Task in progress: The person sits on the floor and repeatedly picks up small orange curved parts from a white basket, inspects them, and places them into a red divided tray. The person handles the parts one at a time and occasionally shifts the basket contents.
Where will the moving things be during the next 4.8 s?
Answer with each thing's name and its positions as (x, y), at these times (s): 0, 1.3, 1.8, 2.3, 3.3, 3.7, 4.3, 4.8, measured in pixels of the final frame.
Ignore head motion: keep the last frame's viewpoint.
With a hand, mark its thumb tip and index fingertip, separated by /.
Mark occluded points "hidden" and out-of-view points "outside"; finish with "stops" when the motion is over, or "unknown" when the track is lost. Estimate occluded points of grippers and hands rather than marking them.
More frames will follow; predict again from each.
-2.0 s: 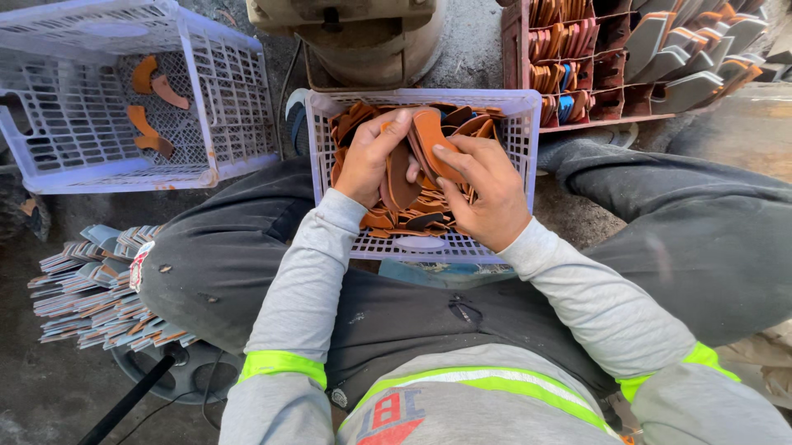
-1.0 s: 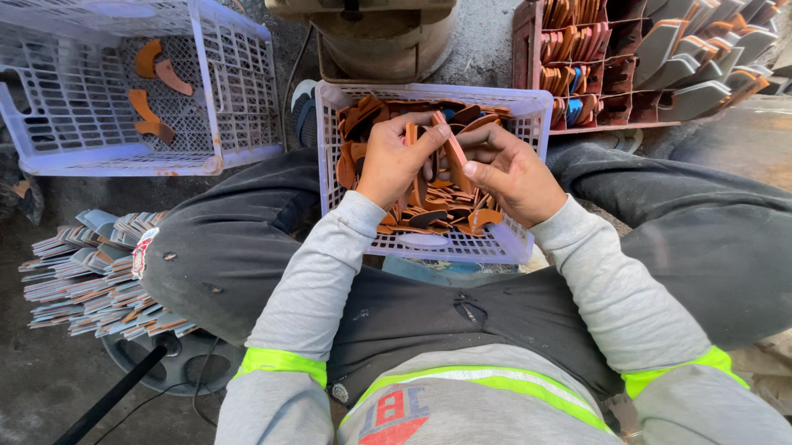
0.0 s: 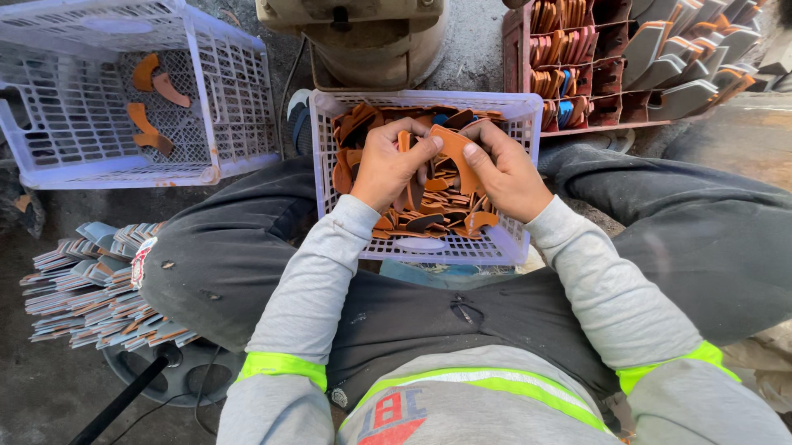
small stack of orange curved parts: (459, 156) (576, 121) (691, 71) (647, 97) (613, 94) (606, 92) (594, 100) (583, 108)
bunch of orange, brown and pink curved parts: (408, 171) (409, 171) (418, 167) (423, 163) (431, 153) (429, 149) (413, 167) (419, 169)
left hand: (437, 141)/(433, 144) (438, 133)/(435, 142) (451, 139)/(444, 146) (457, 138)/(448, 145) (466, 128)/(455, 137) (464, 134)/(454, 141) (430, 112)/(433, 131) (434, 116)/(447, 106)
right hand: (467, 147)/(458, 144) (593, 98)/(582, 105) (726, 53)/(715, 30) (652, 82)/(661, 84) (608, 93)/(619, 87) (595, 93)/(610, 90) (572, 63)/(574, 51) (451, 176)/(456, 160)

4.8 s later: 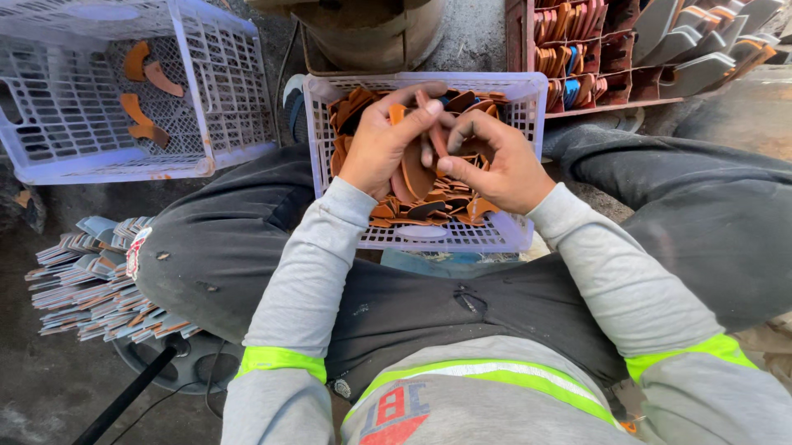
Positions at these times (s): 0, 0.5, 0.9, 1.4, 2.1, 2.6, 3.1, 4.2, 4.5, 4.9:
bunch of orange, brown and pink curved parts: (413, 158) (333, 133) (349, 137) (377, 140) (398, 141) (364, 121) (374, 125) (322, 120) (339, 121) (367, 139)
orange curved part with white marking: hidden hidden hidden (433, 154) (429, 145) (400, 118) (404, 122) (342, 100) (358, 119) (378, 141)
left hand: (428, 101)/(443, 89) (325, 73)/(332, 51) (353, 84)/(356, 63) (388, 123)/(382, 102) (423, 149)/(414, 137) (392, 119)/(384, 111) (394, 122)/(383, 111) (333, 105)/(324, 97) (351, 120)/(339, 109) (374, 143)/(364, 129)
right hand: (448, 165)/(453, 147) (461, 156)/(453, 138) (447, 162)/(432, 149) (446, 149)/(448, 134) (444, 136)/(449, 126) (453, 184)/(442, 154) (437, 183)/(426, 167) (478, 124)/(472, 98) (451, 120)/(457, 110) (444, 144)/(454, 131)

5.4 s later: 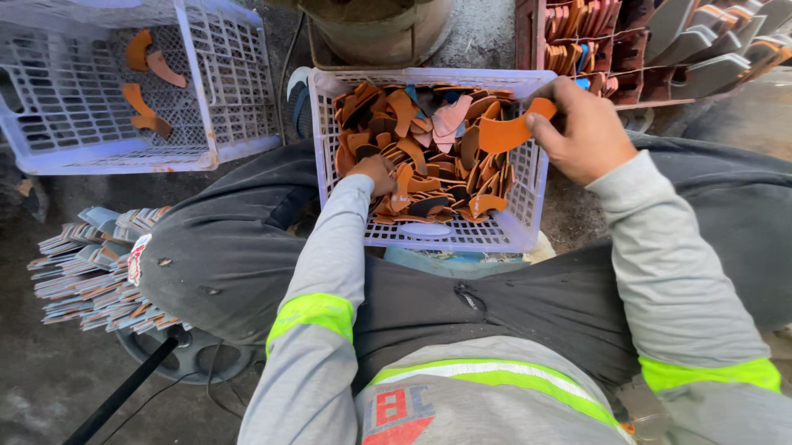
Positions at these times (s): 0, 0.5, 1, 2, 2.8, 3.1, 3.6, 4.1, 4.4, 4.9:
orange curved part: (510, 130) (534, 121) (540, 127) (621, 82) (596, 84) (594, 85) (597, 105) (560, 123) (537, 134) (499, 152)
orange curved part: hidden hidden hidden hidden hidden hidden (503, 135) (526, 105) (497, 104) (432, 134)
left hand: (399, 188)/(392, 169) (371, 124)/(371, 118) (396, 140)/(393, 137) (524, 136)/(512, 120) (519, 122)/(503, 115) (522, 192)/(530, 162) (512, 147)/(504, 139) (538, 106)/(523, 96) (522, 116)/(508, 113) (471, 128)/(464, 140)
right hand: (526, 125)/(536, 103) (545, 106)/(545, 89) (555, 105)/(562, 89) (619, 63)/(638, 60) (594, 86)/(611, 79) (596, 88)/(612, 78) (606, 100)/(610, 88) (602, 88)/(613, 67) (587, 107)/(597, 79) (503, 155)/(496, 146)

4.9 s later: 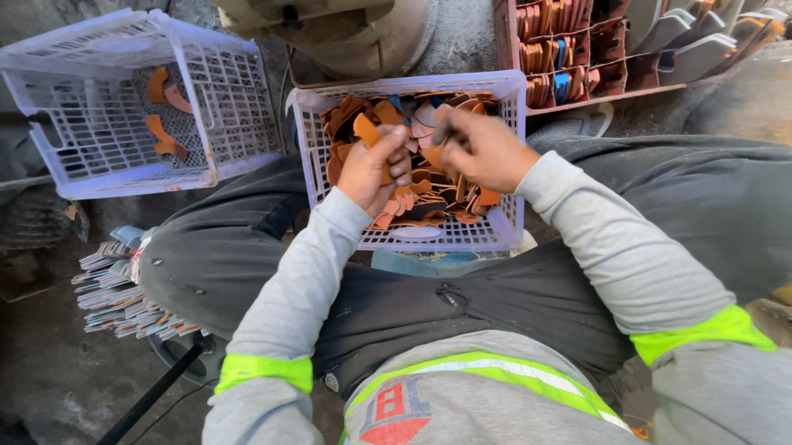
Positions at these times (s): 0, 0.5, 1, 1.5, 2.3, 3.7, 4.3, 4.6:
orange curved part: (436, 151) (448, 110) (429, 113) (415, 124) (381, 124) (420, 141) (614, 46) (604, 65)
orange curved part: (370, 138) (332, 97) (363, 111) (409, 122) (377, 121) (417, 138) (614, 46) (604, 65)
left hand: (404, 130)/(403, 141) (348, 121)/(347, 100) (352, 114)/(363, 98) (403, 141)/(410, 119) (345, 95)/(360, 73) (399, 126)/(404, 112) (412, 133)/(412, 97) (396, 131)/(400, 109)
right hand: (439, 153)/(434, 145) (452, 133)/(441, 115) (442, 131)/(433, 119) (411, 154)/(422, 136) (392, 172)/(396, 132) (424, 134)/(417, 114) (615, 41)/(629, 32) (605, 56)/(618, 54)

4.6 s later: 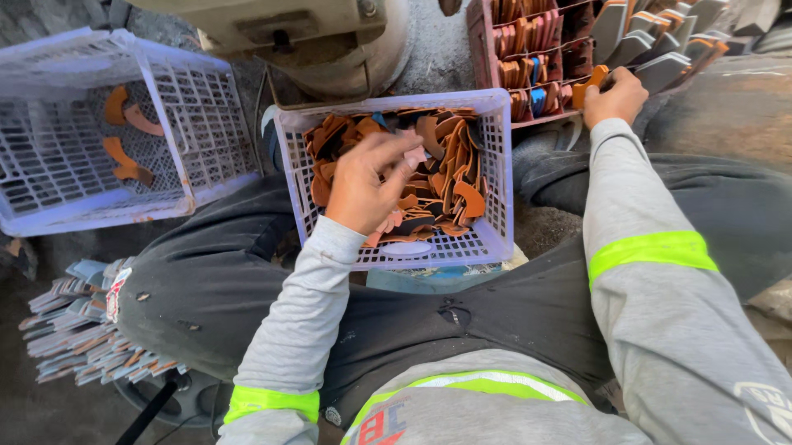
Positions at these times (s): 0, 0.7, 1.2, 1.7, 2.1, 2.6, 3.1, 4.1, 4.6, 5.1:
thin stack of reddish-orange curved parts: hidden hidden hidden hidden hidden hidden hidden (417, 164) (360, 147) (397, 154)
left hand: (409, 159)/(413, 138) (348, 127)/(339, 105) (276, 123)/(274, 112) (326, 145)/(318, 135) (372, 170)/(367, 132) (422, 219)/(443, 189) (400, 157)/(383, 135) (416, 188)/(403, 170) (370, 171)/(351, 150) (388, 181)/(391, 155)
right hand: (590, 77)/(602, 75) (561, 79)/(566, 76) (564, 50)/(568, 47) (436, 224)/(437, 204) (430, 196)/(426, 173) (452, 170)/(453, 152) (450, 166)/(453, 146) (435, 156)/(423, 141) (412, 189)/(415, 174) (412, 135)/(406, 131)

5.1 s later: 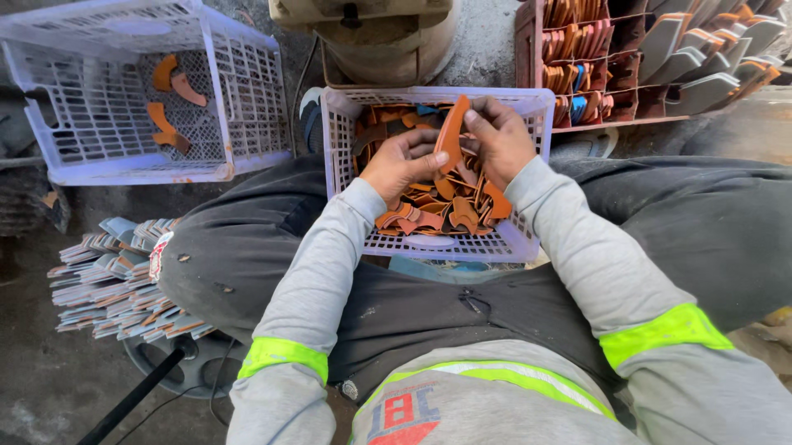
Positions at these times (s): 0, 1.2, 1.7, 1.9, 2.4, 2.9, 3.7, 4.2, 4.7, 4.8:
thin stack of reddish-orange curved parts: (450, 133) (338, 68) (332, 64) (336, 68) (339, 71) (333, 75) (346, 82) (409, 129) (400, 110) (404, 110)
pinkish-brown curved part: hidden hidden hidden hidden hidden (417, 161) (412, 150) (452, 143) (444, 152) (446, 151)
left hand: (441, 157)/(442, 135) (355, 94)/(342, 68) (346, 92)/(332, 65) (351, 96)/(337, 68) (354, 98)/(337, 68) (348, 103)/(330, 71) (354, 111)/(345, 86) (423, 127)/(432, 146) (424, 125)/(422, 120) (423, 119)/(423, 123)
right hand: (469, 115)/(462, 111) (359, 136)/(355, 123) (420, 198)/(412, 175) (469, 214)/(459, 202) (413, 153)/(412, 142) (406, 152)/(402, 144) (413, 133)/(413, 132) (476, 136)/(480, 127) (463, 172)/(462, 133) (457, 163)/(456, 126)

